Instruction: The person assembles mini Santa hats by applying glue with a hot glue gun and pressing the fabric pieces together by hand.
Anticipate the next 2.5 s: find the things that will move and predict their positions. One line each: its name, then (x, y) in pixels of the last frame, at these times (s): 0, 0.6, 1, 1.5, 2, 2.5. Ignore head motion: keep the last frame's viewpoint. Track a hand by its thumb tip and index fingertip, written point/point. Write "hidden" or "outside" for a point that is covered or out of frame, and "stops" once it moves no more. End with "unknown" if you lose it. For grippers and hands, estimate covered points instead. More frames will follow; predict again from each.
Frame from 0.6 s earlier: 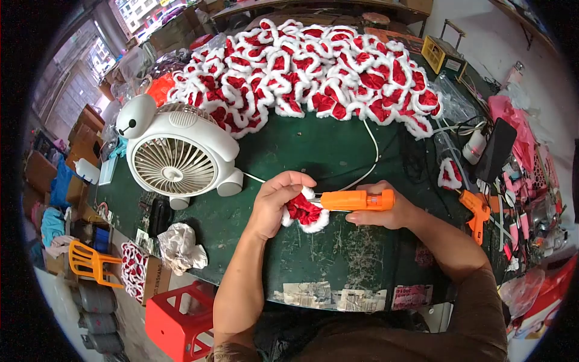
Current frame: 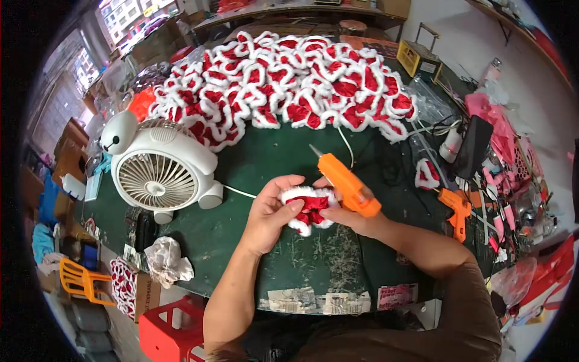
orange hot glue gun: (346, 182) (356, 170) (350, 175) (348, 176) (351, 176) (360, 166)
mini red Santa hat with white fur trim: (309, 208) (311, 209) (315, 207) (317, 211) (321, 220) (192, 334)
left hand: (300, 202)/(300, 180) (301, 210)/(287, 167) (309, 217)/(296, 172) (317, 207)/(303, 174) (320, 217)/(309, 176) (193, 339)/(171, 336)
right hand: (324, 216)/(325, 187) (332, 200)/(343, 190) (330, 204)/(341, 192) (329, 206)/(337, 194) (337, 203)/(342, 193) (347, 182)/(349, 184)

